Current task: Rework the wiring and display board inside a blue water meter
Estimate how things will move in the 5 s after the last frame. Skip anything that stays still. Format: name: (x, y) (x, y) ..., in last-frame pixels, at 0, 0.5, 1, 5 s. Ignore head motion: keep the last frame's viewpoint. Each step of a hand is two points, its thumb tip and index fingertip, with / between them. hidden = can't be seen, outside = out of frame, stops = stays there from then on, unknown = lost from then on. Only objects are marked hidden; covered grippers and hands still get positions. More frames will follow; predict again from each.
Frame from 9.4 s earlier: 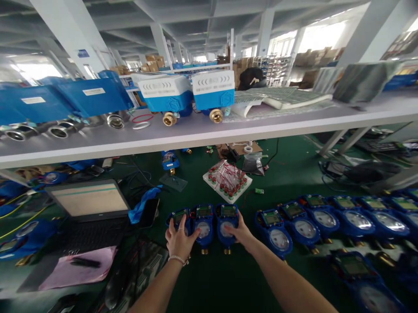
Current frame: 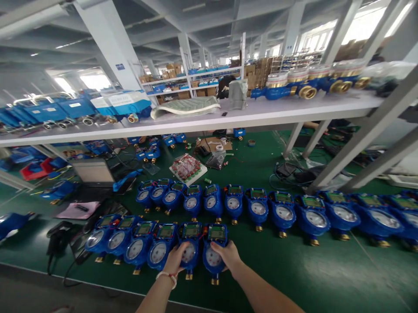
right hand: (217, 243)/(219, 243) (237, 248)/(237, 246) outside unknown

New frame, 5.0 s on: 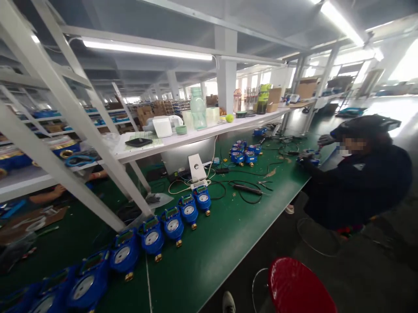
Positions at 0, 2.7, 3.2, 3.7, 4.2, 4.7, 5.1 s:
open blue water meter with loose wires: (250, 158) hidden (257, 160) (265, 187) (262, 208) (261, 205) (263, 202)
green display board in blue holder: hidden hidden (256, 159) (268, 188) (263, 211) (252, 201) (252, 200)

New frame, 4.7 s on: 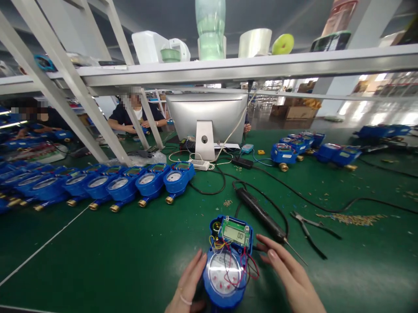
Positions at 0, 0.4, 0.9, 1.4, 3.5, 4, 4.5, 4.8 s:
open blue water meter with loose wires: (227, 263) (236, 262) (239, 263) (239, 269) (239, 258) (234, 257) (237, 252) (234, 223)
green display board in blue holder: (234, 234) (233, 230) (235, 230) (224, 232) hidden hidden (185, 259) (189, 241)
right hand: (268, 248)/(258, 235) (257, 246)/(248, 228) (259, 248)/(248, 229) (260, 265)/(248, 237) (244, 248)/(237, 240) (246, 257)/(240, 247) (242, 250)/(247, 222) (233, 244)/(225, 208)

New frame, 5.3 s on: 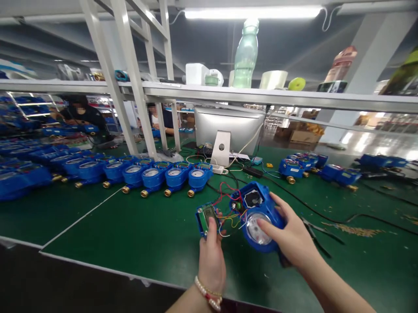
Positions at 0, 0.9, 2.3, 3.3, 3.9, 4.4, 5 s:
open blue water meter with loose wires: (258, 217) (244, 219) (243, 222) (247, 222) (247, 224) (248, 224) (247, 220)
green display board in blue holder: (208, 219) (231, 196) (231, 201) (228, 204) (227, 204) (227, 208) (222, 206)
left hand: (214, 216)/(219, 213) (236, 197)/(237, 208) (235, 197)/(241, 205) (236, 206)/(235, 218) (235, 205)/(233, 220) (233, 205)/(237, 209) (228, 204)/(231, 207)

